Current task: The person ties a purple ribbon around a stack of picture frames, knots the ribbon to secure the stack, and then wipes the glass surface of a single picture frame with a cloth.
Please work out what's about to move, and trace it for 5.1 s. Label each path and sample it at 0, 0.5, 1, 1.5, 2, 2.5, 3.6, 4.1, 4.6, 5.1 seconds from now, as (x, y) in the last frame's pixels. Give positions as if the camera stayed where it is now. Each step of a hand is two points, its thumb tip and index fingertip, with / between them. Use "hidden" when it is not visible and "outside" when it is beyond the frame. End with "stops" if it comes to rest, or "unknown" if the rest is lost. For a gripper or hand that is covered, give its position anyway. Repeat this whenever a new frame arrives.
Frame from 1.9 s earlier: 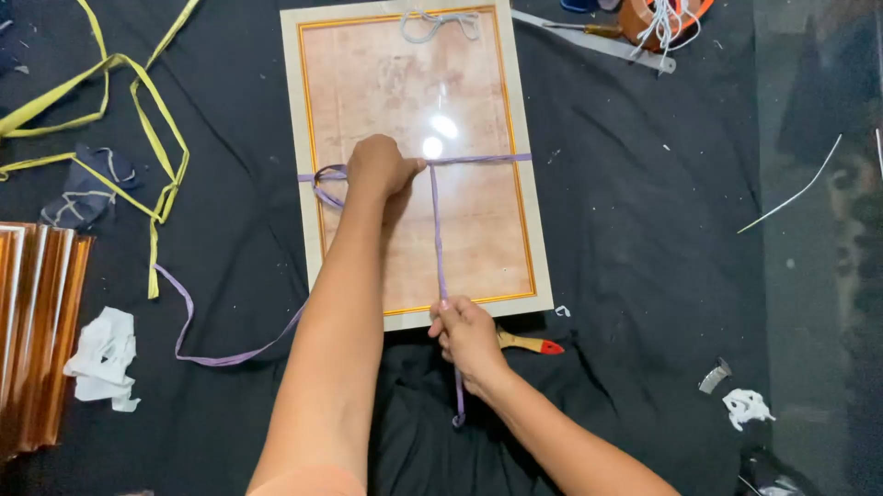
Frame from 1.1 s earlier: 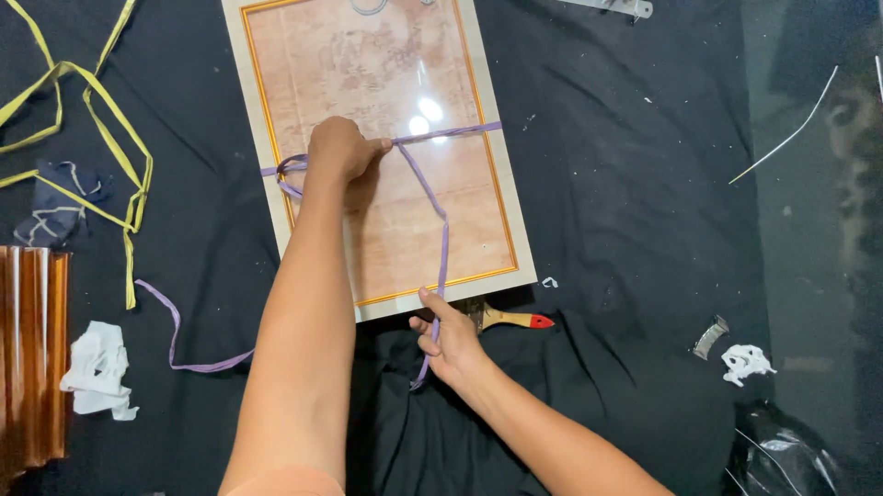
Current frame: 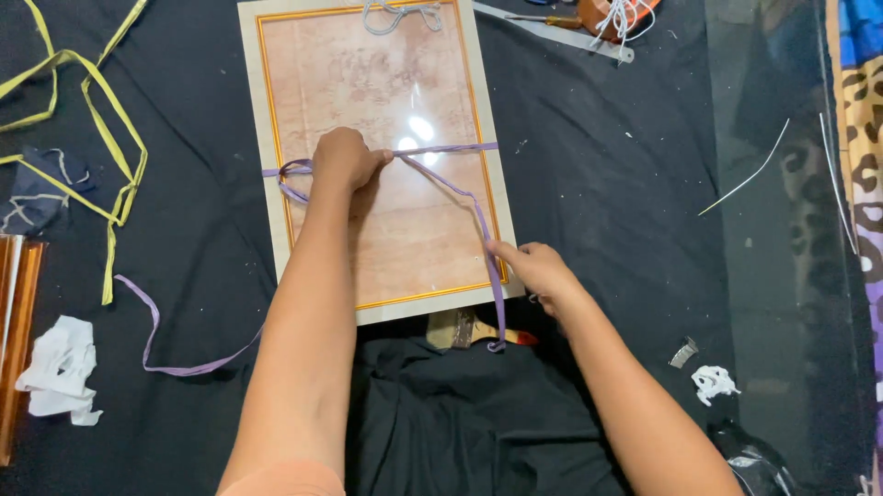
wooden paintbrush with red tip: (475, 331) (475, 331) (475, 331) (567, 310) (575, 290) (566, 304) stops
left hand: (387, 156)/(361, 156) (388, 155)/(358, 165) (388, 156)/(353, 161) (385, 160)/(350, 167) (385, 162)/(357, 159) (382, 165)/(356, 165) (385, 160)/(354, 166) (383, 160)/(355, 163) (383, 160)/(358, 160) (362, 153)/(339, 155)
right hand: (481, 246)/(514, 256) (483, 309)/(507, 315) (487, 353)/(497, 343) (581, 328)/(579, 320) (576, 289)/(569, 275) (542, 248)/(530, 259) (490, 314)/(514, 288) (506, 296)/(501, 299) (480, 281)/(504, 287) (482, 277)/(506, 289)

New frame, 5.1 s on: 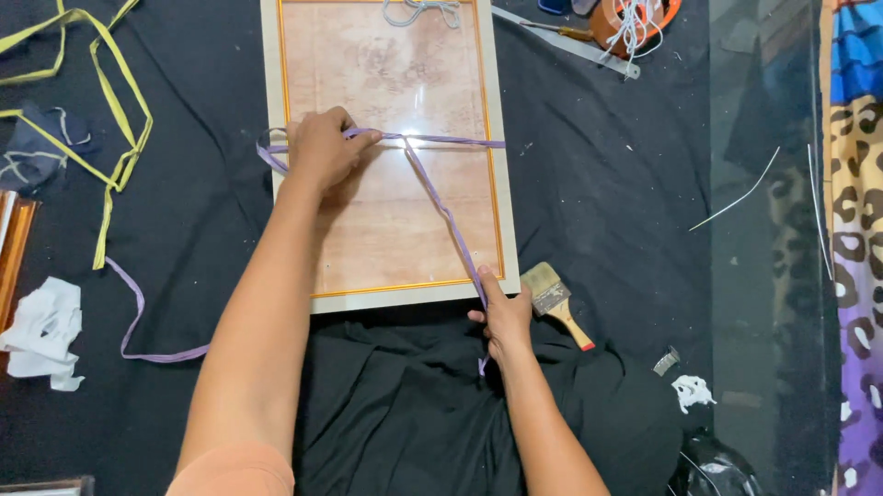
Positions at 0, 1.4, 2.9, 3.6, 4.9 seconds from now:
purple ribbon: (403, 138) (407, 140) (382, 148) (376, 141) (404, 145)
left hand: (375, 136)/(350, 136) (317, 213)/(291, 228) (282, 162)/(282, 169) (291, 156)/(291, 171) (251, 142)/(245, 151)
right hand: (483, 267)/(503, 283) (491, 270)/(508, 276) (456, 153)/(470, 136) (442, 148)/(395, 130) (431, 168)/(426, 144)

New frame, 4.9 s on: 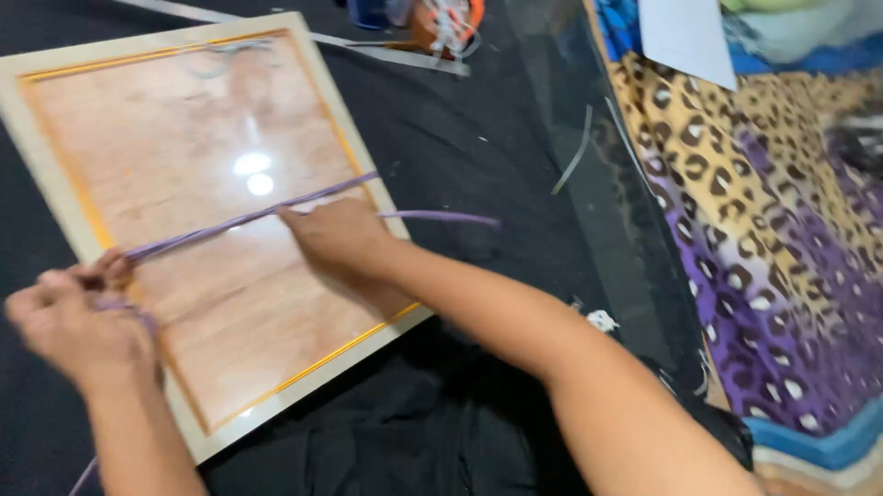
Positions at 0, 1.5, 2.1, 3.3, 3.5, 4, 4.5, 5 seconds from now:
purple ribbon: (262, 214) (248, 219) (253, 225) (246, 222) (245, 221) (249, 218) stops
stack of cream picture frames: (228, 214) (228, 214) (228, 214) (228, 214) (228, 214) (245, 206) stops
left hand: (54, 270)/(49, 284) (225, 155)/(196, 155) (241, 221)/(180, 142) (231, 162)/(212, 138) (237, 159)/(212, 136) (211, 190)/(189, 160) (242, 218)/(171, 179) (247, 210)/(176, 176)
right hand: (302, 228)/(287, 205) (282, 278)/(274, 245) (284, 285)/(274, 245) (394, 352)/(398, 334) (436, 281)/(420, 291) (389, 273)/(404, 276) (408, 270)/(413, 273) (411, 274)/(417, 284)

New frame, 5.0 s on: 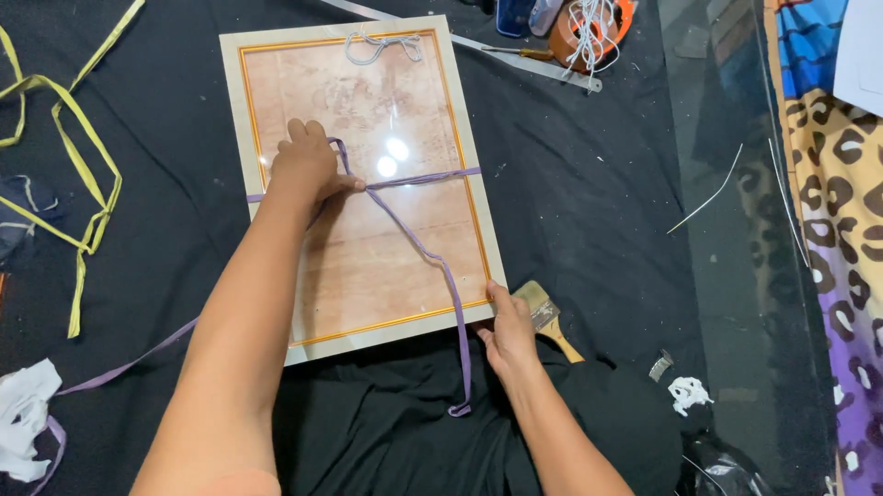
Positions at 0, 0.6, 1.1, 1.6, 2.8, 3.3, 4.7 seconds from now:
left hand: (364, 184)/(318, 145) (364, 183)/(317, 148) (363, 182)/(318, 149) (364, 182)/(318, 149) (363, 185)/(316, 144) (359, 180)/(312, 146) (295, 104)/(315, 71)
right hand: (489, 275)/(494, 287) (499, 275)/(499, 289) (495, 276)/(499, 291) (486, 289)/(501, 299) (504, 299)/(500, 299) (392, 228)/(415, 186) (403, 325)/(409, 324)

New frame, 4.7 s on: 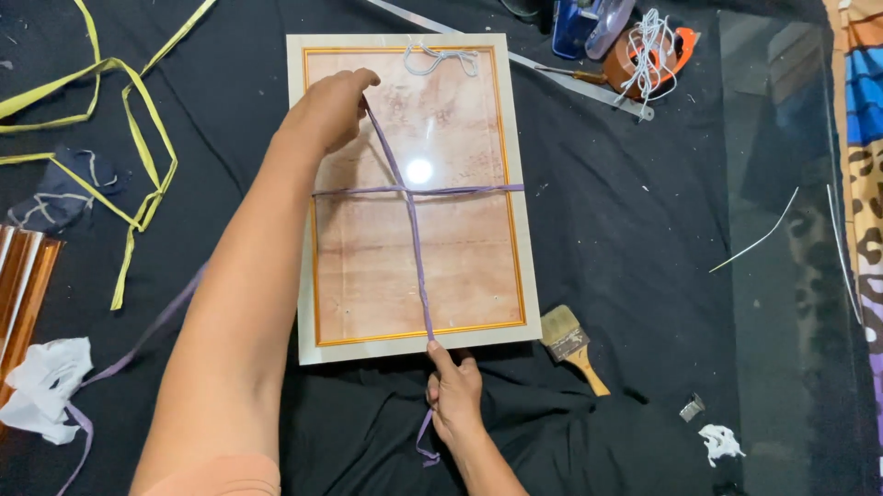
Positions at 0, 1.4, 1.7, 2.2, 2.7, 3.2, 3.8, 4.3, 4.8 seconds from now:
purple ribbon: (407, 190) (411, 243) (408, 214) (419, 230) (412, 206) (412, 208) (415, 211) (416, 203) (423, 203)
stack of cream picture frames: (411, 190) (414, 220) (410, 197) (421, 216) (413, 193) (414, 197) (419, 202) (421, 196) (429, 198)
right hand: (435, 347)/(440, 345) (446, 408)/(458, 397) (450, 394)/(439, 407) (452, 407)/(450, 393) (461, 385)/(447, 394) (463, 387)/(447, 398) (459, 387)/(441, 400) (455, 372)/(441, 376) (447, 391)/(446, 386)

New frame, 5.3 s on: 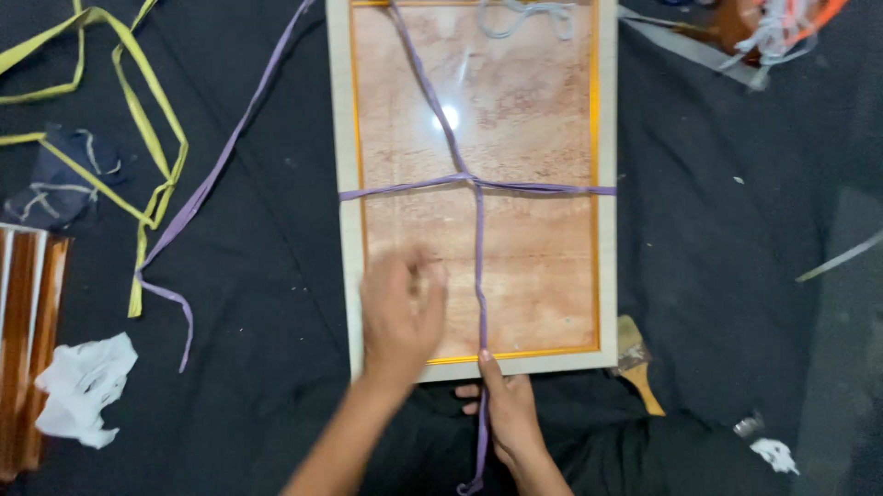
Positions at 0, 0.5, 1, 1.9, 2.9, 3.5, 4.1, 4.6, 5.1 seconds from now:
purple ribbon: (473, 180) (483, 189) (490, 173) (505, 138) (497, 140) (499, 169) (485, 171) (502, 162) (506, 138)
stack of cream picture frames: (477, 182) (477, 182) (477, 182) (472, 156) (461, 167) (464, 184) (459, 191) (475, 182) (495, 143)
left hand: (440, 277)/(431, 258) (508, 374)/(492, 360) (504, 345)/(506, 339) (531, 344)/(520, 330) (524, 331)/(485, 320) (511, 337)/(471, 330) (513, 341)/(477, 339) (513, 345)/(489, 328) (520, 332)/(494, 324)
right hand: (485, 356)/(474, 356) (483, 354)/(497, 354) (491, 370)/(529, 390) (361, 298)/(373, 285) (371, 370)/(373, 355) (370, 381)/(376, 376) (357, 381)/(369, 374) (371, 370)/(376, 367) (403, 348)/(395, 332)

